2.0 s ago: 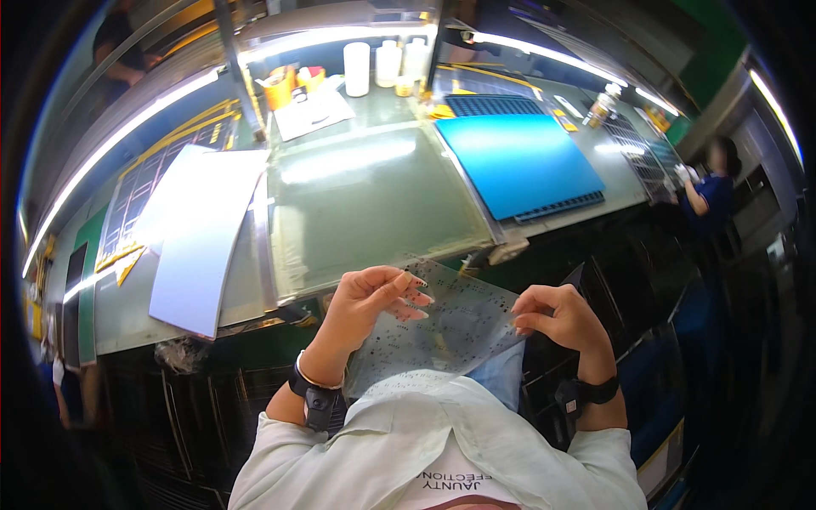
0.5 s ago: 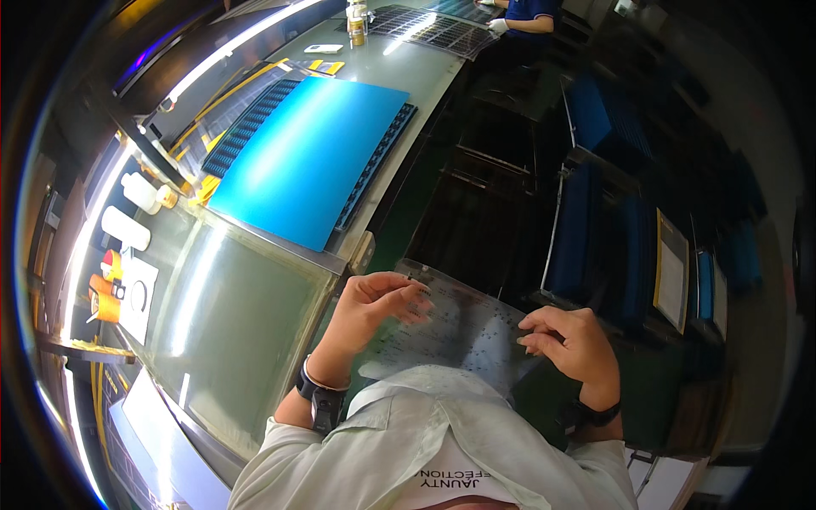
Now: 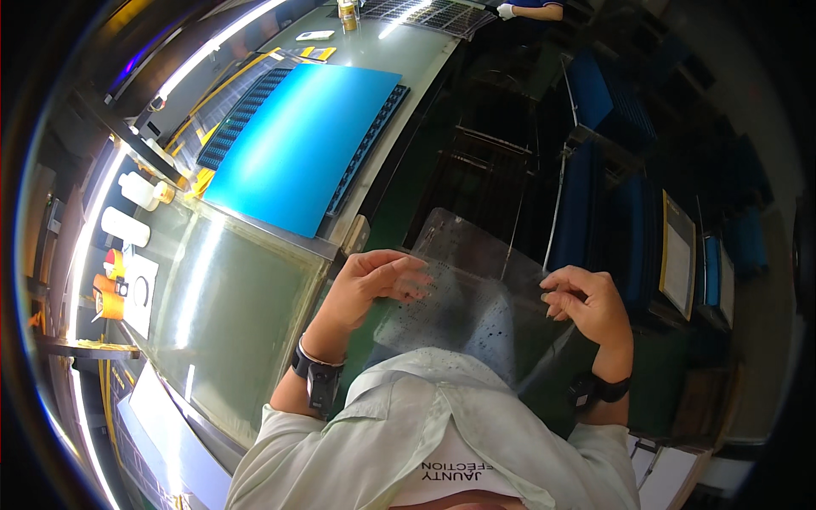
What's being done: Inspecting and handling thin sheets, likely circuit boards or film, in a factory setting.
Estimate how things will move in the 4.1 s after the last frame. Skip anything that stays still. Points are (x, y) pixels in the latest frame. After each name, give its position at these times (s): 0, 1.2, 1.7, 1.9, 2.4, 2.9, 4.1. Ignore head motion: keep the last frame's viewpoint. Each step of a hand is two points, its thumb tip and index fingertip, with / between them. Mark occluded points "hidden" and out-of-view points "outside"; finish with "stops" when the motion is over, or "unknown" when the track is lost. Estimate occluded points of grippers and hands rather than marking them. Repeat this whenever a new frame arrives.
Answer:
transparent film sheet with black marks: (472, 303) (430, 294) (429, 295) (435, 293) (475, 295) (549, 318) (660, 375)
left hand: (403, 264)/(420, 264) (352, 303)/(365, 296) (347, 309)/(360, 304) (356, 306)/(368, 300) (391, 294)/(403, 291) (474, 280)/(479, 282) (659, 339)/(653, 343)
right hand: (551, 294)/(547, 286) (526, 255)/(521, 249) (526, 265)/(524, 260) (537, 273)/(535, 267) (570, 295)/(569, 288) (614, 347)/(615, 340) (664, 418)/(663, 417)

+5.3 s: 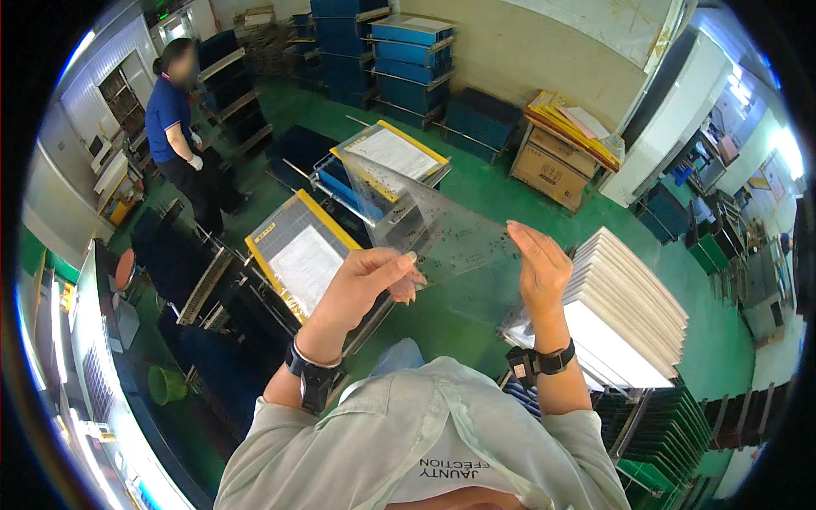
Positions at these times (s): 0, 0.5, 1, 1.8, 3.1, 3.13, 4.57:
transparent film sheet with black marks: (446, 242) (496, 129) (498, 117) (421, 68) (294, 29) (293, 28) (237, 40)
left hand: (407, 260)/(414, 280) (483, 135)/(483, 153) (500, 102)/(503, 113) (433, 65)/(439, 70) (298, 27)/(302, 29) (296, 27)/(300, 28) (231, 29)/(234, 29)
right hand: (524, 242)/(515, 228) (550, 142)/(544, 129) (533, 132)/(528, 126) (441, 63)/(438, 60) (305, 26)/(302, 25) (304, 25)/(301, 25) (251, 50)/(252, 53)

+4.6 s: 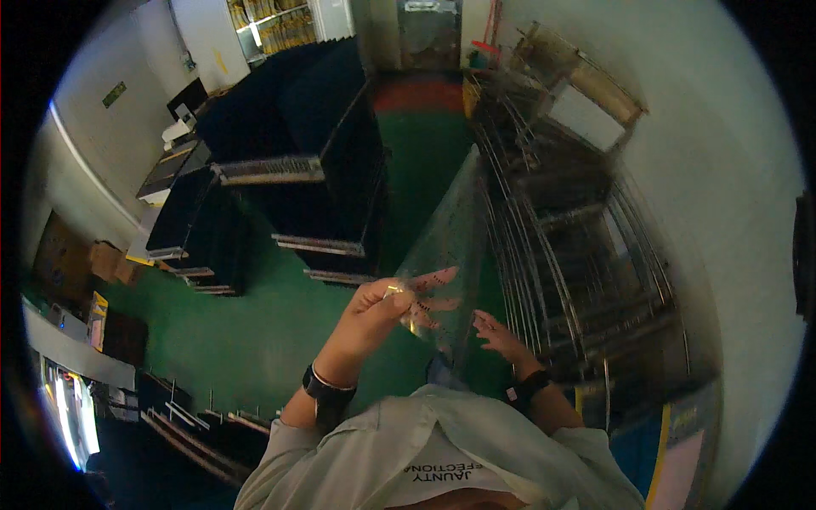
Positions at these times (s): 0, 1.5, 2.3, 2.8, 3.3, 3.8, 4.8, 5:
transparent film sheet with black marks: (449, 274) (439, 65) (388, 54) (339, 55) (307, 67) (278, 72) (251, 77) (251, 78)
left hand: (405, 296)/(422, 310) (408, 30)/(415, 30) (375, 28)/(380, 30) (336, 31)/(336, 33) (284, 57)/(288, 58) (261, 70)/(264, 73) (232, 86)/(233, 88) (231, 87)/(232, 89)
right hand: (478, 323)/(478, 312) (474, 105)/(470, 116) (440, 83)/(432, 85) (378, 66)/(375, 74) (329, 69)/(326, 73) (308, 64)/(306, 67) (281, 62)/(281, 64) (281, 61)/(281, 64)

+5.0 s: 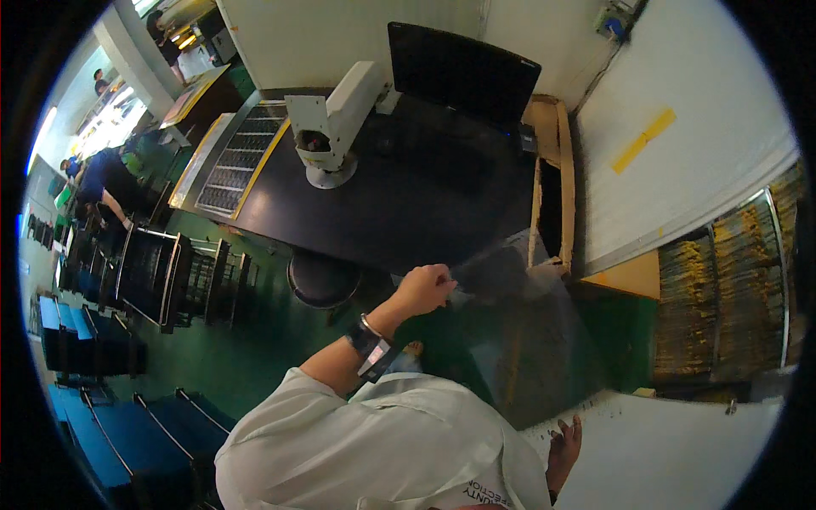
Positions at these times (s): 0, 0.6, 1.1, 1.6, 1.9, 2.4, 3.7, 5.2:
transparent film sheet with black marks: (523, 338) (547, 302) (543, 311) (552, 353) (601, 409) (623, 390) (700, 280) (706, 170)
left hand: (453, 282)/(445, 285) (474, 183)/(464, 172) (496, 120)/(472, 110) (503, 266)/(499, 270) (551, 325)/(540, 336) (590, 330)/(584, 331) (669, 261)/(667, 266) (708, 172)/(705, 170)
right hand: (572, 424)/(576, 414) (591, 389)/(597, 381) (565, 403)/(564, 401) (598, 442)/(597, 440) (611, 486)/(608, 482) (631, 453)/(631, 449) (723, 305)/(720, 302) (722, 198)/(718, 195)

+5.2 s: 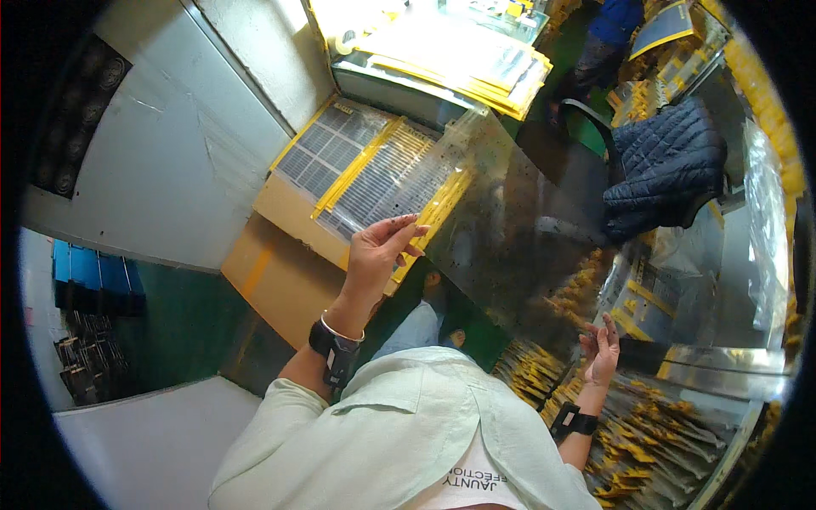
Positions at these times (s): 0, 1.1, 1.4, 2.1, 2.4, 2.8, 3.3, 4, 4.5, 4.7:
transparent film sheet with black marks: (510, 229) (476, 53) (493, 55) (505, 85) (504, 89) (498, 91) (498, 90) (485, 83) (468, 86) (469, 86)
left hand: (410, 230)/(415, 223) (446, 37)/(448, 37) (462, 39)/(463, 41) (466, 52)/(469, 61) (470, 59)/(472, 67) (464, 63)/(465, 72) (464, 67)/(466, 75) (460, 62)/(463, 65) (455, 58)/(456, 58) (453, 60)/(455, 59)
right hand: (604, 329)/(605, 316) (494, 34)/outside (487, 23)/(478, 15) (483, 46)/(476, 47) (482, 51)/(478, 54) (484, 61)/(471, 53) (479, 61)/(470, 51) (480, 63)/(474, 46) (476, 73)/(465, 45) (476, 73)/(464, 47)

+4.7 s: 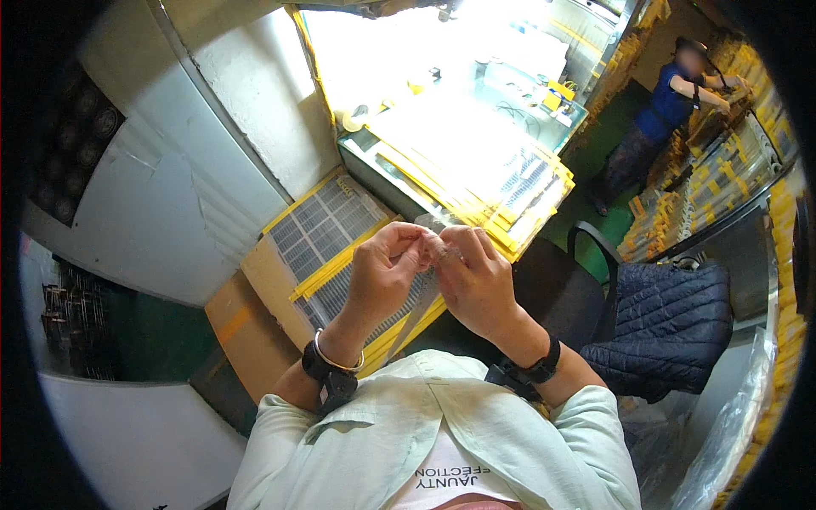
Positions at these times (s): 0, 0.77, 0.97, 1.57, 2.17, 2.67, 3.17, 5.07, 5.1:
transparent film sheet with black marks: (427, 287) (440, 295) (458, 292) (470, 305) (461, 302) (436, 299) (246, 492) (91, 287) (91, 282)
left hand: (421, 242)/(427, 235) (421, 265)/(425, 261) (428, 271)/(430, 267) (430, 267)/(429, 272) (435, 268)/(435, 271) (385, 290)/(388, 284) (228, 508)/(234, 502) (77, 281)/(79, 281) (75, 277)/(77, 277)
right hand: (443, 266)/(433, 235) (444, 254)/(449, 240) (445, 263)/(446, 257) (452, 266)/(443, 261) (454, 264)/(449, 258) (405, 281)/(394, 273) (238, 484)/(205, 476) (131, 224)/(135, 218) (137, 213)/(141, 207)

